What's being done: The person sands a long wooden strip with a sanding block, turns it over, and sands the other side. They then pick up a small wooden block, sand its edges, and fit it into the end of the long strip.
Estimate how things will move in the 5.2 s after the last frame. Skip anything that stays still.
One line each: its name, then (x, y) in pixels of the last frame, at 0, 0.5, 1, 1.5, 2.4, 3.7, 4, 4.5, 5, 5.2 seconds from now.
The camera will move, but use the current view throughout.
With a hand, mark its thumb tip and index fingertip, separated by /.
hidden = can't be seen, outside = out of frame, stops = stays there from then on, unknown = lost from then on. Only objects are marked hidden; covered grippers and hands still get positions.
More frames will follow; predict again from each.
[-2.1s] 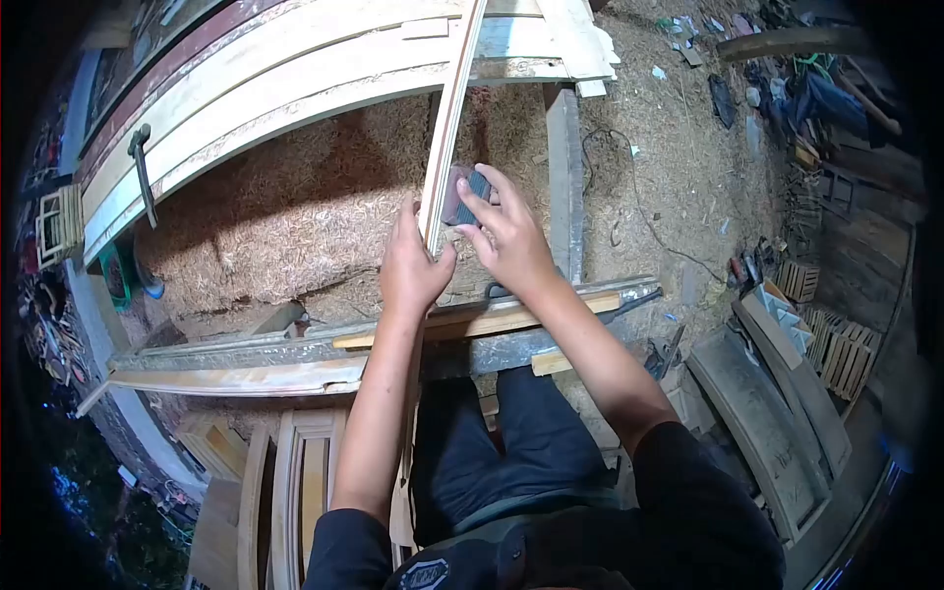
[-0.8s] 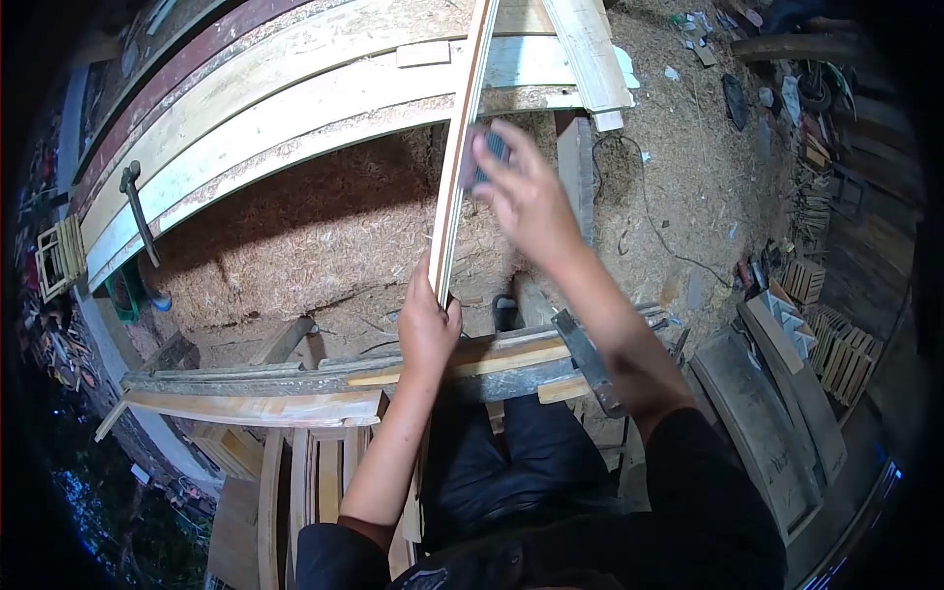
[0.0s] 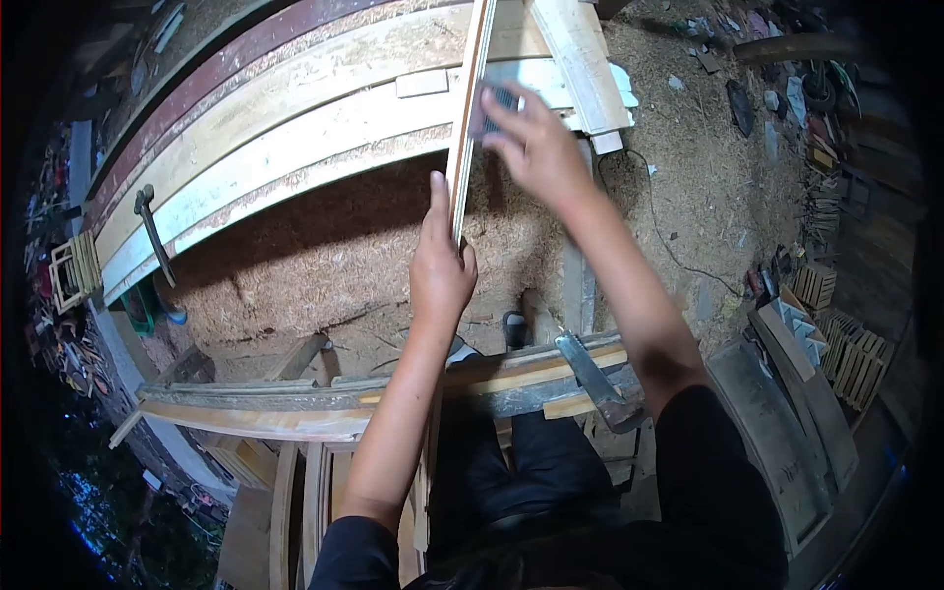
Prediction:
long grooved wooden strip: (457, 199) (459, 187) (459, 184) (458, 186) (453, 204) (443, 239) (440, 226) (437, 265) (434, 292) (434, 291)
dark sanding block: (493, 112) (495, 95) (494, 86) (489, 107) (459, 149) (452, 185) (429, 284) (454, 160) (450, 181) (448, 201)
left hand: (460, 247)/(438, 183) (458, 245)/(445, 173) (458, 243)/(445, 173) (458, 246)/(442, 174) (460, 247)/(430, 199) (470, 348)/(411, 315) (457, 339)/(410, 318) (447, 345)/(414, 326) (438, 346)/(416, 333) (437, 341)/(415, 330)
right hand: (486, 144)/(475, 97) (488, 121)/(478, 81) (489, 112)/(479, 71) (486, 129)/(469, 87) (468, 172)/(436, 136) (455, 210)/(440, 167) (441, 304)/(416, 277) (454, 187)/(444, 153) (447, 201)/(443, 165) (448, 222)/(439, 186)

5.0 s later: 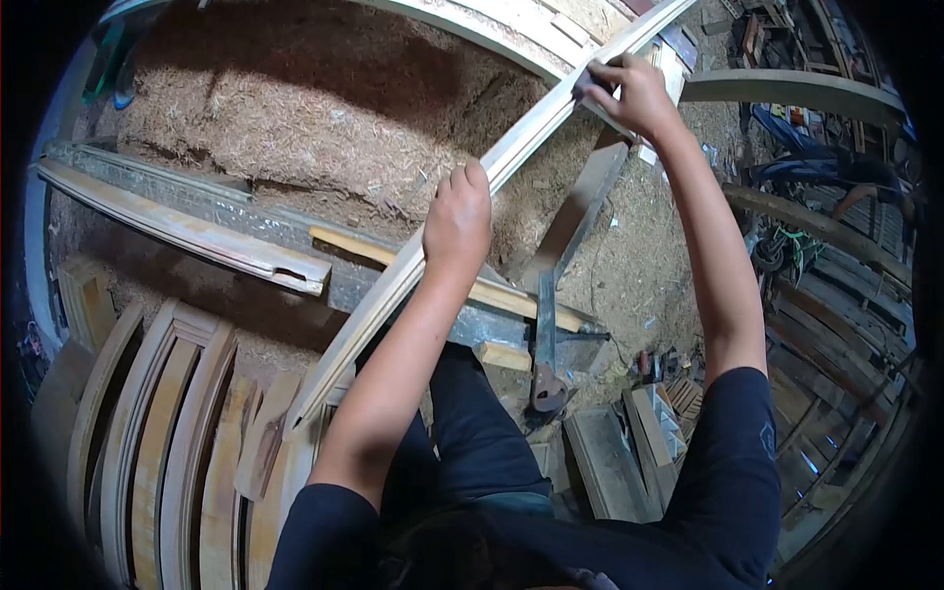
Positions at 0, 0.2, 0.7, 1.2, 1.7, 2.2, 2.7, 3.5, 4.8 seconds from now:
long grooved wooden strip: (519, 143) (519, 144) (487, 198) (429, 251) (411, 260) (429, 253) (407, 272) (200, 411) (284, 424)
dark sanding block: (594, 83) (585, 91) (442, 261) (515, 199) (482, 212) (415, 297) (413, 292) (319, 392) (346, 384)
left hand: (471, 199)/(467, 170) (472, 194)/(467, 168) (404, 325)/(371, 278) (380, 325)/(363, 299) (380, 324)/(364, 299) (380, 323)/(363, 299) (379, 331)/(360, 301) (312, 439)/(301, 374) (299, 437)/(300, 379)
right hand: (586, 90)/(593, 73) (577, 102)/(582, 80) (439, 282)/(441, 241) (502, 216)/(516, 184) (476, 229)/(483, 196) (407, 316)/(413, 282) (411, 312)/(415, 281) (322, 408)/(318, 387) (345, 394)/(351, 380)

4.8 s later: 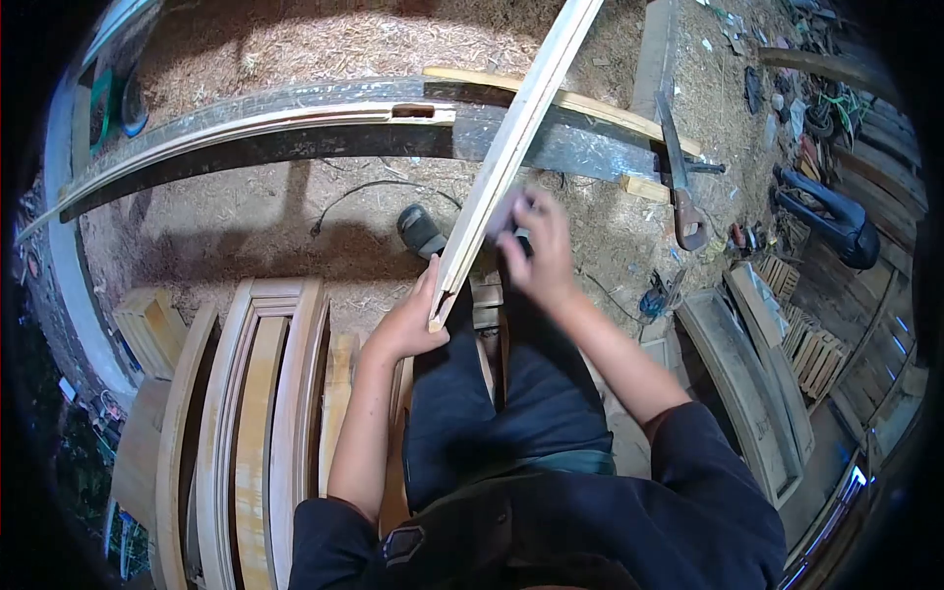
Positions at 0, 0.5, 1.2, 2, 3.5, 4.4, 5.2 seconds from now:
long grooved wooden strip: (566, 37) (578, 12) outside outside outside stops
dark sanding block: (506, 215) (552, 170) (669, 159) (720, 316) (844, 280) (877, 135) outside
left hand: (441, 331)/(432, 254) (495, 211)/(480, 177) (576, 79)/(596, 36) (573, 179)/(561, 132) (844, 284)/(842, 273) (878, 135)/(878, 124) (657, 3)/(631, 28)
right hand: (503, 236)/(516, 202) (557, 177)/(558, 152) (669, 168)/(668, 150) (744, 319)/(724, 303) (846, 283)/(846, 273) (877, 131)/(870, 124) outside

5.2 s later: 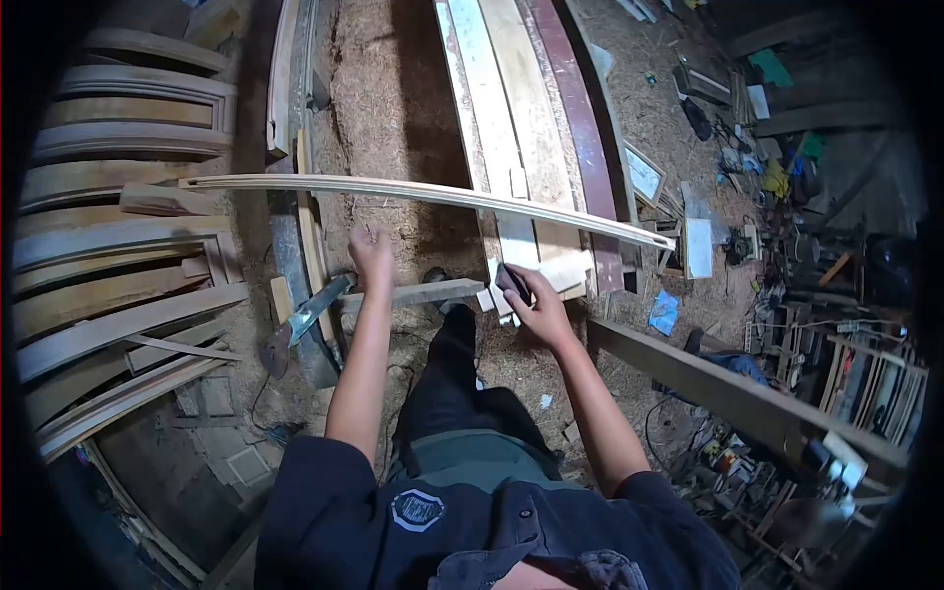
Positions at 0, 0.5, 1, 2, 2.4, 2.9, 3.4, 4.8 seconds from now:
long grooved wooden strip: (428, 192) (397, 176) (366, 182) (347, 183) (358, 180) (430, 167) (475, 186) (487, 185)
dark sanding block: (512, 283) (499, 191) (485, 188) (318, 167) (394, 171) (475, 178) (549, 190) (562, 204)
left hand: (381, 224)/(360, 223) (367, 169)/(335, 167) (329, 189)/(320, 192) (325, 188)/(312, 189) (327, 184)/(311, 192) (406, 152)/(391, 141) (448, 154)/(442, 153) (455, 160)/(452, 156)
right hand: (508, 293)/(511, 267) (499, 202)/(494, 181) (500, 197)/(484, 183) (325, 173)/(317, 165) (404, 178)/(391, 168) (487, 189)/(476, 177) (558, 202)/(548, 186) (571, 221)/(564, 197)

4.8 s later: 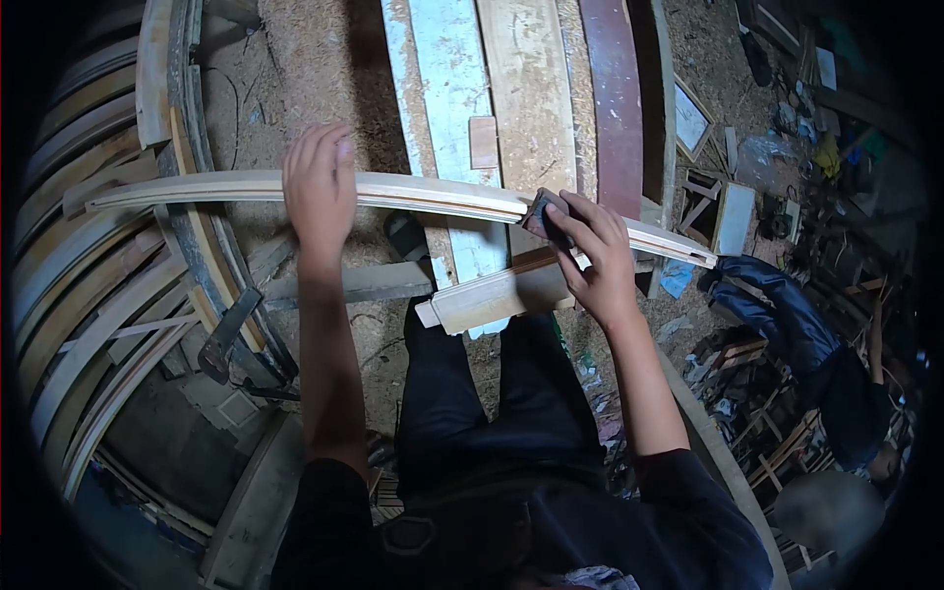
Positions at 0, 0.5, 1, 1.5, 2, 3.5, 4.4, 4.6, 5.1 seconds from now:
long grooved wooden strip: (395, 192) (346, 191) (361, 191) (482, 205) (527, 216) (528, 208) (557, 211) (560, 212) (611, 224)
dark sanding block: (547, 217) (398, 197) (434, 204) (653, 253) (672, 286) (674, 269) (726, 286) (718, 276) (706, 279)
left hand: (342, 140)/(343, 128) (305, 138)/(309, 124) (307, 129)/(310, 124) (580, 192)/(572, 179) (629, 203)/(605, 196) (615, 195)/(607, 163) (616, 195)/(611, 168) (619, 194)/(614, 169) (671, 212)/(661, 182)
right hand: (561, 247)/(552, 209) (426, 224)/(397, 196) (452, 236)/(436, 201) (638, 268)/(667, 250) (655, 282)/(682, 272) (659, 279)/(685, 254) (719, 286)/(737, 282) (708, 277)/(727, 272) (693, 284)/(718, 272)

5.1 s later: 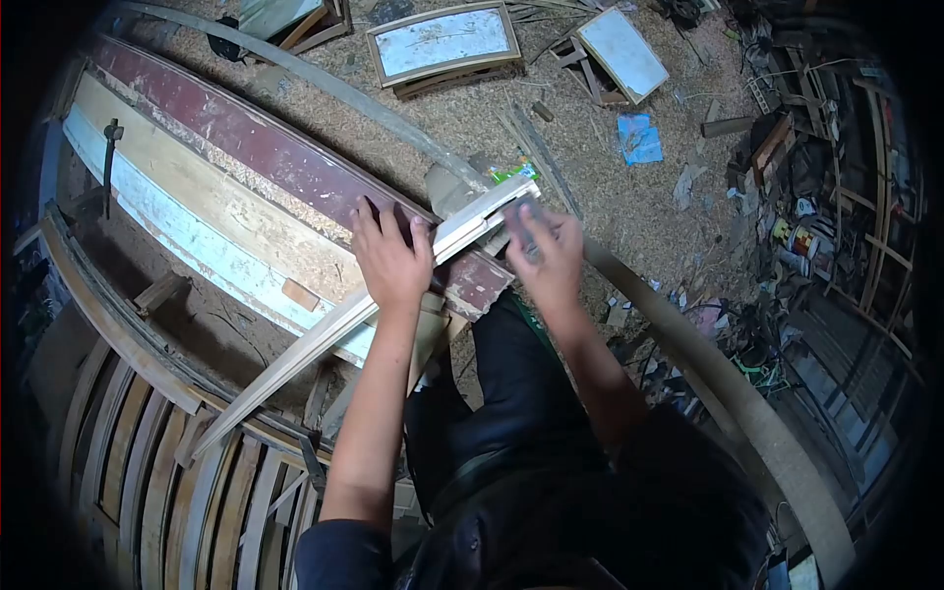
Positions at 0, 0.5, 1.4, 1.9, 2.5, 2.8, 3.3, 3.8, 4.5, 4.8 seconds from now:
long grooved wooden strip: (354, 310) (356, 305) (352, 309) (348, 310) (337, 318) (334, 325) (326, 338) (325, 339) (328, 331) (331, 330)
dark sanding block: (522, 226) (511, 227) (504, 216) (527, 245) (495, 258) (473, 257) (469, 265) (484, 278) (475, 251) (450, 268)
left hand: (415, 221)/(389, 205) (417, 223)/(391, 202) (410, 224)/(390, 205) (412, 226)/(390, 207) (381, 236)/(368, 215) (376, 242)/(361, 225) (373, 244)/(364, 235) stops
right hand: (517, 240)/(523, 210) (508, 244)/(512, 214) (497, 236)/(504, 206) (509, 261)/(534, 232) (476, 267)/(501, 241) (466, 263)/(492, 242) (466, 264)/(487, 250) (474, 270)/(497, 258) (452, 272)/(469, 246) (438, 285)/(443, 262)

